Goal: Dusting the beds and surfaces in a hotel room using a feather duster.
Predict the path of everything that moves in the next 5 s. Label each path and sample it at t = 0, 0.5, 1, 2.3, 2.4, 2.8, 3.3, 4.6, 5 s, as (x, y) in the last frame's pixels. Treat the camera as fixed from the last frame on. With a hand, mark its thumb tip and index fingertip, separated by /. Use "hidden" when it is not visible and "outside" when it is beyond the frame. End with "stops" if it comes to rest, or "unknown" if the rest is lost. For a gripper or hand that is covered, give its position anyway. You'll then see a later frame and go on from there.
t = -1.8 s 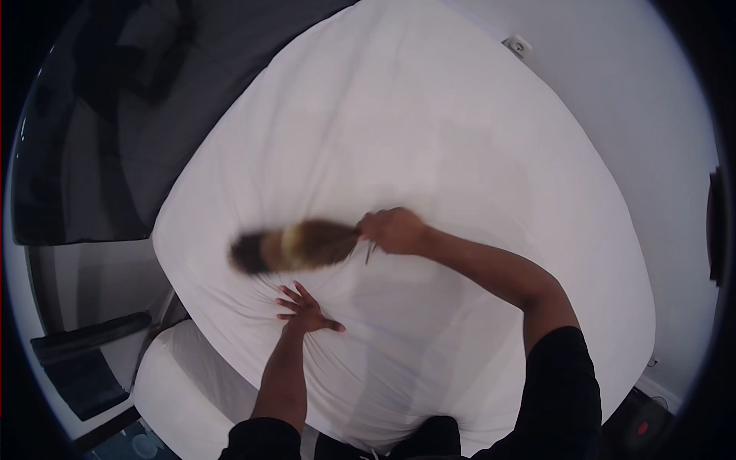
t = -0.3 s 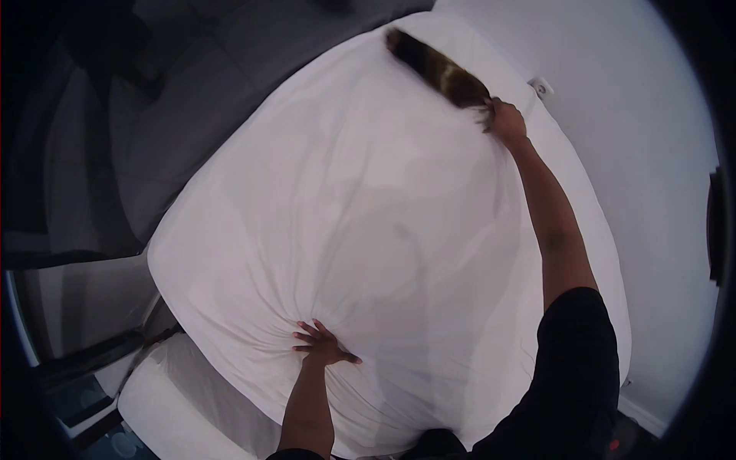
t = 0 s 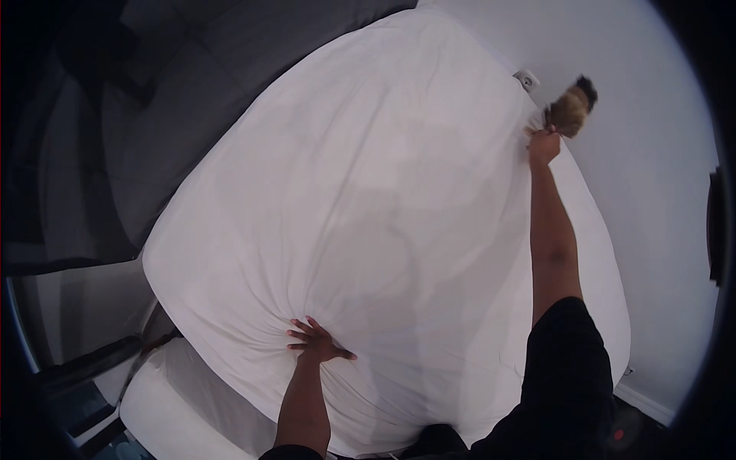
brown feather duster: (569, 109) (582, 157) (336, 145) (382, 191) (289, 165) (140, 265) (168, 346) (246, 397) (296, 406)
right hand: (536, 129)/(534, 127) (556, 162)/(559, 164) (382, 196)/(378, 190) (334, 204)/(341, 209) (285, 215)/(297, 214) (174, 274)/(181, 275) (209, 345)/(203, 342) (302, 412)/(303, 408) (357, 404)/(350, 399)

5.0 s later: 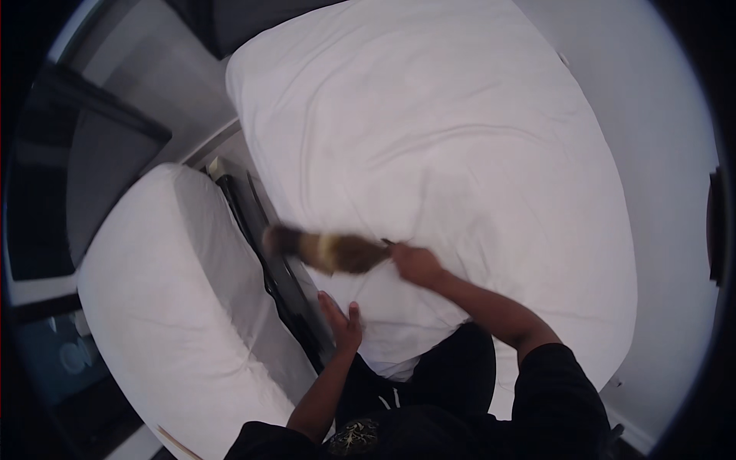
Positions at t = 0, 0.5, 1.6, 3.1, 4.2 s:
brown feather duster: (328, 252) (458, 129) (574, 65) (621, 173) (378, 215)
left hand: (355, 304)/(323, 293) (487, 211)/(496, 191) (465, 231)/(473, 214) (459, 225)/(466, 208) (357, 267)/(322, 261)
right hand: (403, 260)/(395, 254) (509, 192)/(505, 183) (565, 79)/(568, 81) (604, 174)/(602, 174) (446, 212)/(440, 210)

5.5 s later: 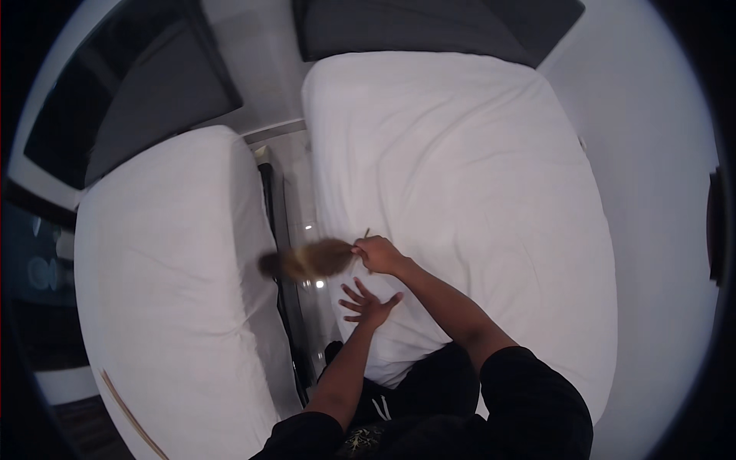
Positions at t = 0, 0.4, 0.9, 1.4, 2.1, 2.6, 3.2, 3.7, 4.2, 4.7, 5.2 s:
brown feather duster: (309, 261) (406, 205) (482, 264) (349, 379) (523, 369) (300, 348) (336, 217) (336, 335) (557, 336) (469, 310) (539, 233)
left hand: (401, 296)/(352, 282) (373, 353)/(364, 343) (331, 364)/(330, 359) (425, 444)/(422, 438) (400, 456)/(411, 444) (371, 394)/(361, 377) (360, 362)/(355, 356) (369, 370)/(355, 358) (429, 399)/(430, 358) (441, 383)/(440, 331) (424, 379)/(418, 331)
right hand: (367, 248)/(364, 248) (404, 252)/(400, 247) (443, 293)/(439, 290) (385, 433)/(385, 432) (493, 406)/(484, 408) (364, 360)/(361, 356) (370, 278)/(365, 274) (391, 372)/(391, 366) (528, 355)/(524, 354) (503, 337)/(502, 330) (552, 278)/(552, 271)

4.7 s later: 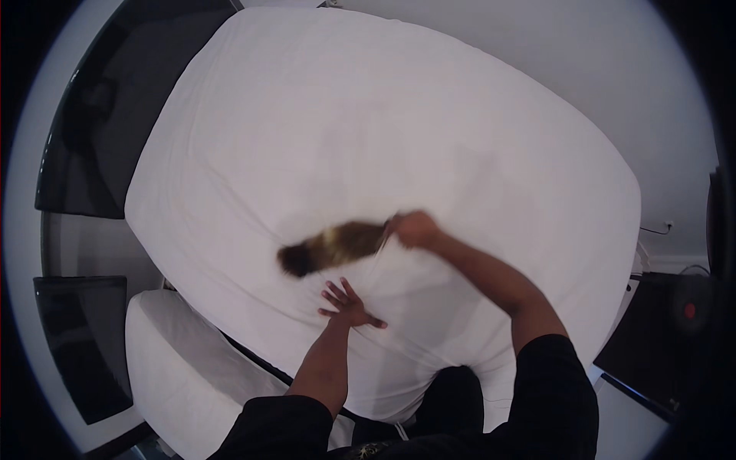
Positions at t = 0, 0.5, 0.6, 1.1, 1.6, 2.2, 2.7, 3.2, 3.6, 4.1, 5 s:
brown feather duster: (333, 246) (325, 116) (321, 176) (354, 35) (376, 89) (467, 103) (416, 109) (471, 137) (302, 316) (310, 292) (289, 371)
left hand: (387, 324)/(340, 282) (381, 328)/(334, 295) stops
right hand: (404, 229)/(397, 224) (396, 125)/(388, 120) (384, 138)/(373, 135) (408, 58)/(408, 58) (431, 96)/(431, 94) (512, 122)/(512, 121) (444, 156)/(441, 154) (481, 180)/(476, 179) (361, 339)/(360, 337) (335, 326)/(337, 325) (340, 390)/(336, 384)

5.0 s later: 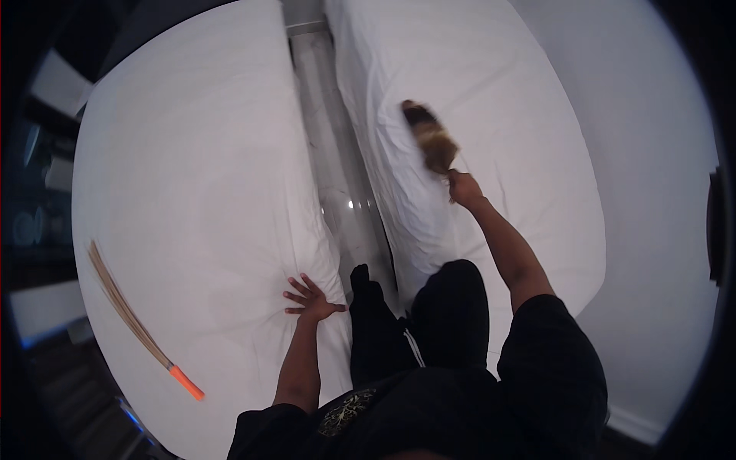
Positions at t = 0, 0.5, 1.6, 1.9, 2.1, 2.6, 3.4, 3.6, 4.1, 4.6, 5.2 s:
brown feather duster: (432, 139) (487, 198) (501, 274) (539, 271) (433, 276) (551, 216) (574, 166) (470, 184) (594, 184) (489, 153) (602, 187)
left hand: (348, 309)/(299, 277) (342, 304)/(314, 277) (441, 324)/(437, 313) (437, 281)/(432, 264) (437, 287)/(434, 269) (492, 238)/(481, 219) (466, 246)/(459, 230) (467, 247)/(459, 231) (464, 249)/(456, 234) stops
right hand: (451, 182)/(450, 178) (470, 232)/(468, 229) (504, 318)/(503, 313) (514, 306)/(510, 305) (477, 303)/(476, 297) (534, 252)/(531, 251) (559, 193)/(555, 193) (504, 195)/(499, 191) (584, 190)/(582, 195) (510, 154)/(504, 151) (590, 191)/(585, 195)

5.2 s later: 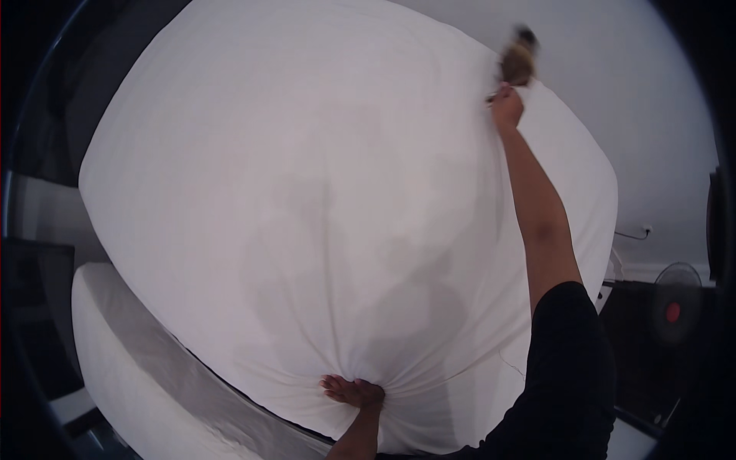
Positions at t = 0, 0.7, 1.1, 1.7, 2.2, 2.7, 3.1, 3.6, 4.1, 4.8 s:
brown feather duster: (517, 61) (537, 125) (490, 162) (398, 257) (305, 453) outside (555, 374) (445, 449) (485, 443) (480, 443)
left hand: (356, 379)/(334, 374) (355, 375)/(334, 370) (359, 370)/(335, 364) (468, 455)/(472, 438) (469, 454)/(476, 439) (463, 452)/(454, 438) outside (462, 441)/(452, 438) (450, 445)/(446, 444) (487, 443)/(486, 441)
right hand: (504, 87)/(502, 97) (555, 162)/(554, 167) (490, 216)/(488, 225) (421, 302)/(421, 297) (341, 439)/(337, 434) (427, 457)/(419, 455) (533, 406)/(526, 401) (495, 446)/(494, 441) (527, 417)/(524, 412) (528, 417)/(525, 413)

